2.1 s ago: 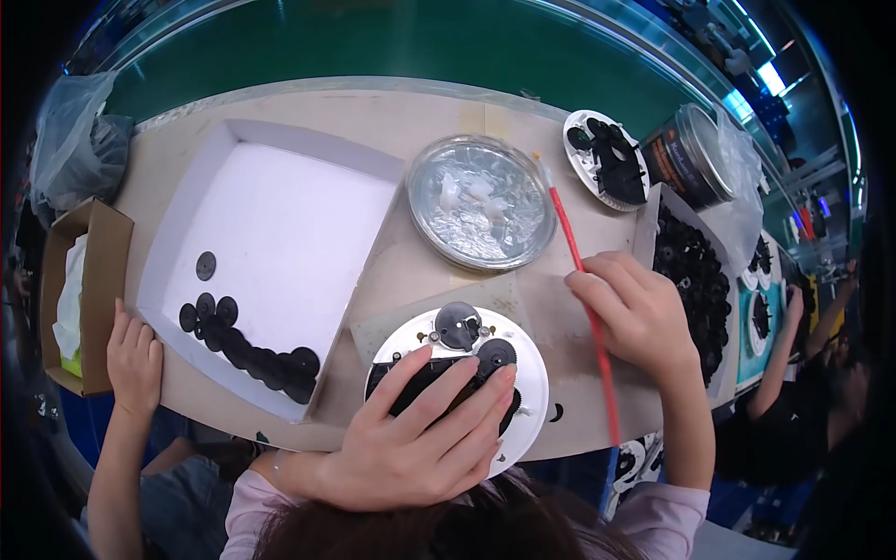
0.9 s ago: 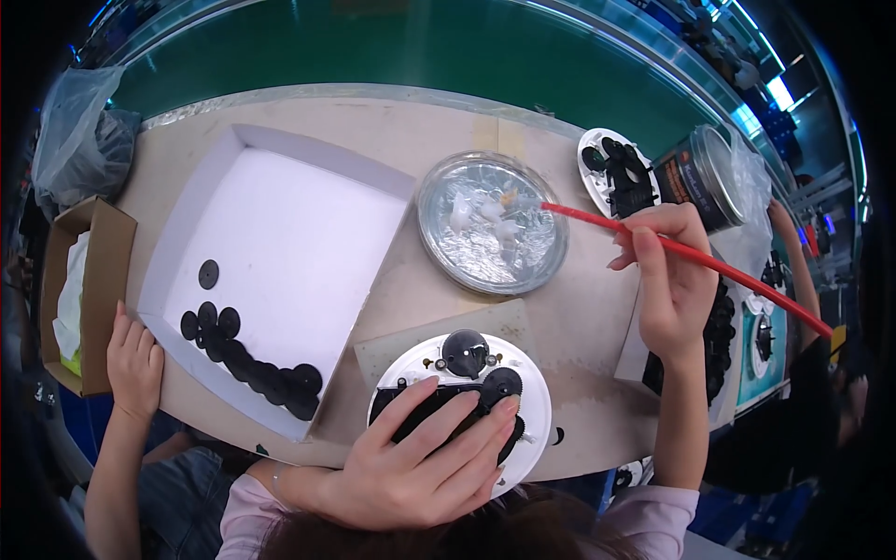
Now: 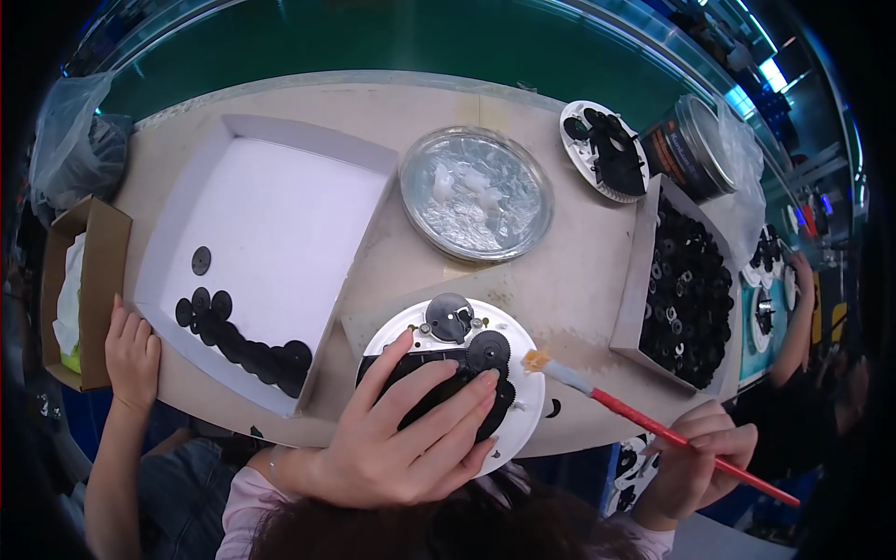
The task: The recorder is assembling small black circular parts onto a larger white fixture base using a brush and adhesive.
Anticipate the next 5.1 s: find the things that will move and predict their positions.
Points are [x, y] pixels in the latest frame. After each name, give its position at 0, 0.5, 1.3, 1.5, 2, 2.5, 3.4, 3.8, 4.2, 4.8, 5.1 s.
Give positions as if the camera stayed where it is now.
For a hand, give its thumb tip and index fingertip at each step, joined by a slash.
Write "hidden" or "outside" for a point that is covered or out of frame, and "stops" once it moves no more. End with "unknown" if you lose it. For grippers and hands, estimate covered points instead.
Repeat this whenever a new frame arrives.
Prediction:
red-handled brush: [651, 424] [626, 447] [675, 362] [617, 322] [564, 319] [559, 291] stops
white round base with black mechanism: [451, 385] [451, 385] [451, 385] [454, 387] [437, 363] [350, 36] [323, 20] stops
white round base with black mechanism: hidden hidden hidden hidden hidden hidden [693, 407] [558, 413] [446, 393] [475, 418] [476, 413]
left hand: [474, 437]/[477, 400] [472, 439]/[471, 405] [472, 432]/[470, 399] [466, 446]/[475, 400] [432, 419]/[412, 330] [366, 22]/[336, 11] [433, 303]/[451, 259] [519, 471]/[575, 421] [467, 424]/[510, 367] [485, 431]/[505, 371] [496, 434]/[511, 368]
right hand: [705, 443]/[703, 433] [657, 462]/[664, 460] [680, 384]/[688, 383] [593, 296]/[598, 289] [569, 292]/[557, 268] [697, 413]/[700, 413] [706, 432]/[701, 435] [616, 416]/[649, 352] [530, 406]/[550, 361] [345, 335]/[302, 303] [328, 353]/[324, 326]

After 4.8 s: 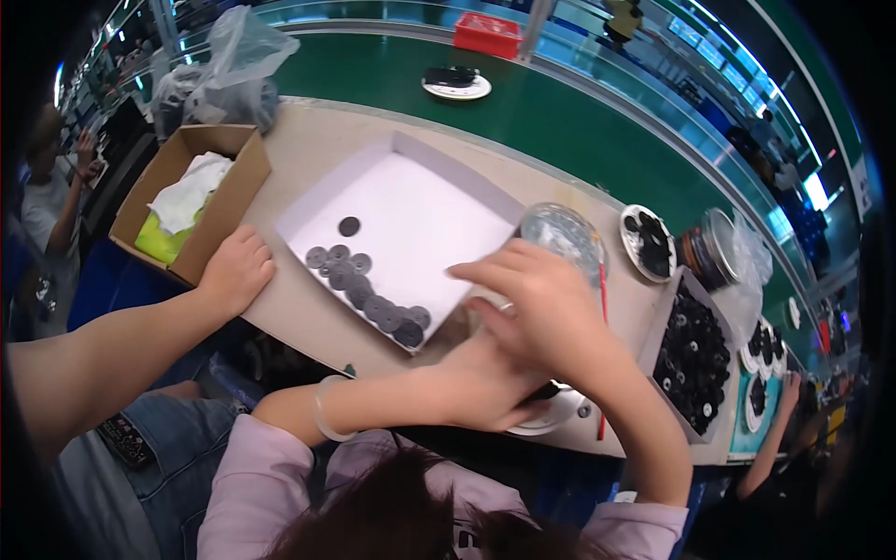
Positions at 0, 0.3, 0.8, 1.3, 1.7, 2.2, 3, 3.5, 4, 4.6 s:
white round base with black mechanism: [539, 392] [539, 390] [530, 366] stops
flat black gear disc: hidden [418, 329] [579, 270] [567, 345] stops
small black gear: hidden hidden hidden hidden hidden hidden [707, 351] [595, 377] [564, 372] [565, 372]
left hand: [539, 410]/[563, 364] [545, 416]/[566, 367] [544, 409]/[571, 362] [533, 414]/[560, 371] [532, 413]/[555, 370] [529, 413]/[549, 365] [524, 404]/[550, 357] [520, 413]/[544, 381] [523, 411]/[547, 389] [523, 413]/[547, 391]
right hand: [483, 299]/[469, 268] [429, 331]/[431, 311] [586, 276]/[583, 261] [574, 350]/[574, 357] [570, 350]/[579, 362] [619, 343]/[632, 348] [705, 358]/[711, 354] [608, 370]/[604, 369] [571, 369]/[572, 383] [571, 369]/[572, 384]

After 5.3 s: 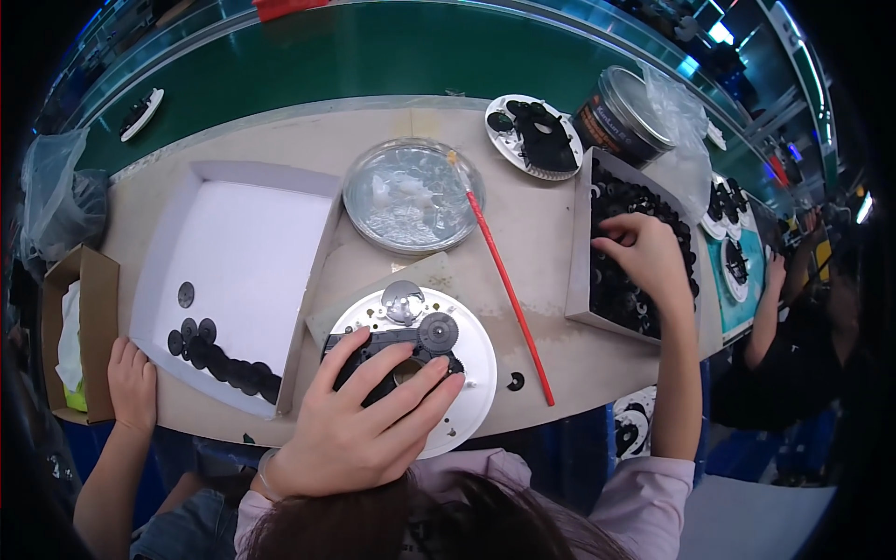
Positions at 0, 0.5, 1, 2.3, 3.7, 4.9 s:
red-handled brush: [505, 277] [505, 277] [505, 277] [619, 260] [632, 397] [585, 431]
small black ring gear: [598, 238] [613, 235] [454, 347] [450, 368] stops
right hand: [608, 240]/[611, 227] [618, 235]/[614, 229] [460, 342]/[471, 346] [640, 267]/[624, 249] [669, 396]/[664, 393] [625, 445]/[620, 429]

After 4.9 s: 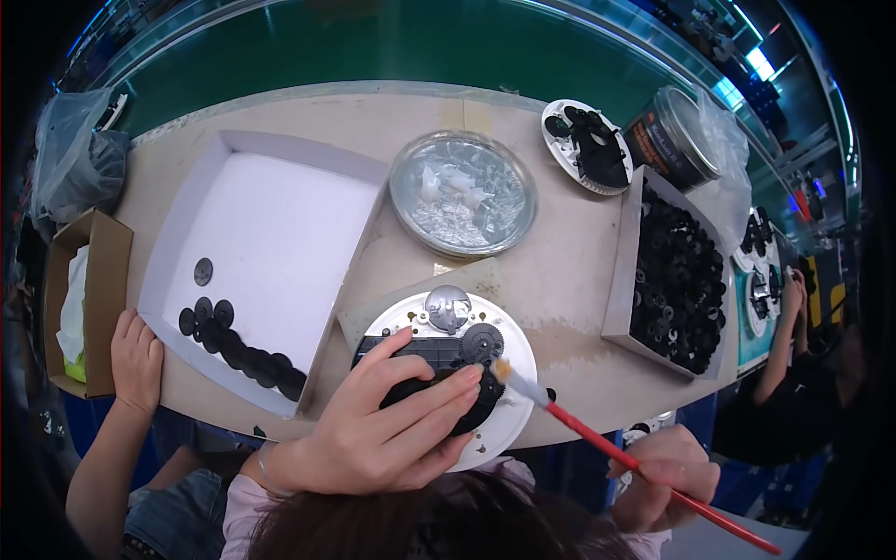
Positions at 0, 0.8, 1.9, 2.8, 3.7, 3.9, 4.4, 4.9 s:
red-handled brush: [623, 459] [617, 311] [539, 276] stops
white round base with black mechanism: [447, 379] [451, 387] [341, 28] [187, 59] stops
white round base with black mechanism: hidden hidden [675, 445] [738, 438] [460, 348] [458, 361] [467, 368] [476, 382]
left hand: [454, 430]/[468, 399] [456, 437]/[465, 376] [338, 15]/outside [500, 175]/[506, 125] [486, 386]/[484, 286] [491, 400]/[492, 303] [500, 408]/[489, 334] [505, 418]/[498, 329]
right hand: [659, 476]/[653, 459] [593, 281]/[600, 272] [682, 443]/[691, 446] [735, 465]/[749, 443] [532, 340]/[554, 364] [569, 276]/[589, 299] [270, 287]/[254, 276] [246, 290]/[244, 273]

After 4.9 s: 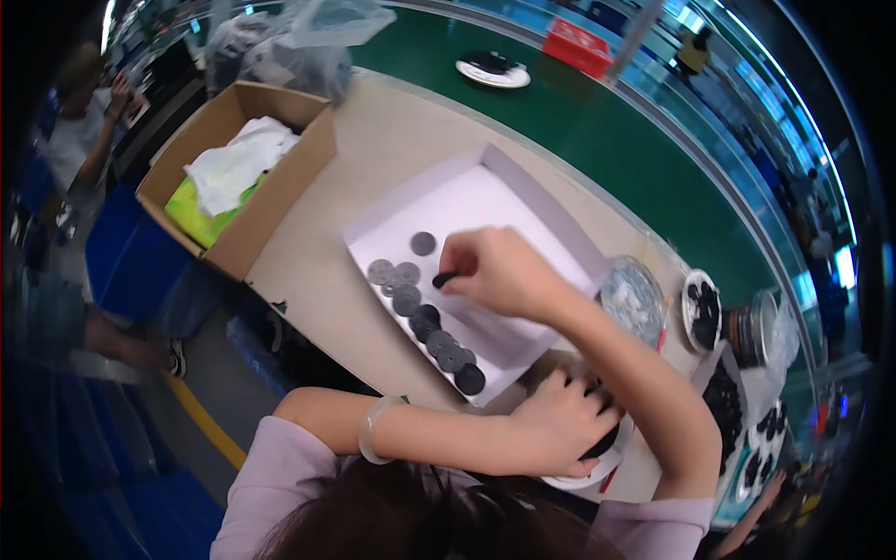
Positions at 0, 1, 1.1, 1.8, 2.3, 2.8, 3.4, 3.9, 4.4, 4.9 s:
flat black gear disc: [444, 280] [611, 398] [612, 399] [609, 398] [612, 400] [609, 401] [611, 401] [606, 407] [608, 403] [615, 400]
left hand: [583, 464]/[609, 401] [573, 456]/[606, 412] [570, 457]/[606, 415] [577, 454]/[603, 414] [579, 453]/[605, 415] [574, 456]/[606, 418] [578, 457]/[601, 421] [581, 452]/[595, 428] [582, 448]/[596, 425] [575, 459]/[603, 424]
right hand: [451, 284]/[455, 269] [613, 398]/[619, 395] [613, 398]/[619, 396] [606, 394]/[610, 411] [606, 396]/[612, 413] [607, 399]/[609, 410] [606, 405]/[610, 414] [603, 416]/[610, 424] [605, 410]/[610, 418] [612, 400]/[620, 415]

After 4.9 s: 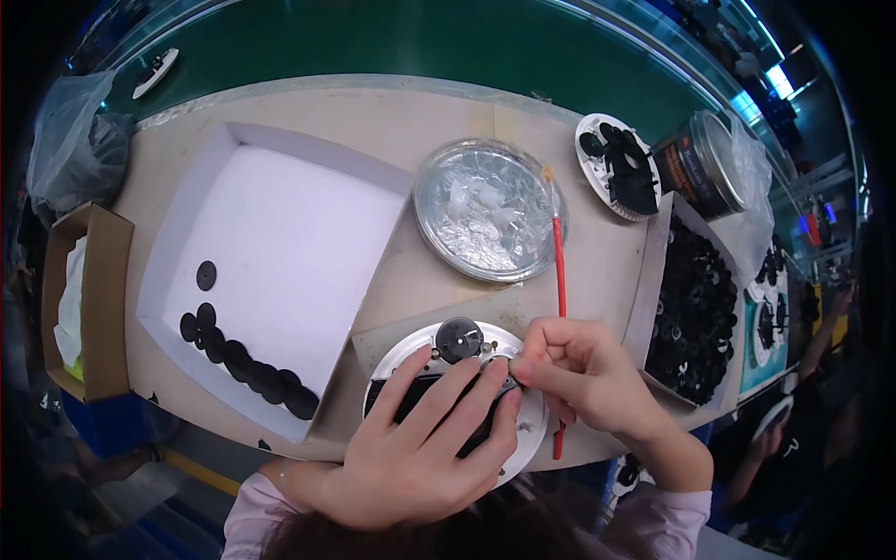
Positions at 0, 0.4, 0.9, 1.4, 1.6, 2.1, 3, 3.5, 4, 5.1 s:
left hand: [488, 452]/[506, 403] [491, 453]/[492, 410] [492, 445]/[488, 427] [495, 458]/[484, 435] [493, 460]/[481, 441] [486, 458]/[479, 443] [494, 455]/[498, 410] [483, 439]/[483, 414] [490, 444]/[486, 409] [494, 444]/[497, 405]
right hand: [508, 367]/[530, 382] [526, 364]/[535, 375] [515, 365]/[534, 379] [515, 379]/[540, 395] [516, 385]/[542, 399] [516, 389]/[540, 403] [516, 383]/[531, 402] [502, 376]/[523, 394] [502, 373]/[521, 386] [514, 381]/[527, 386]

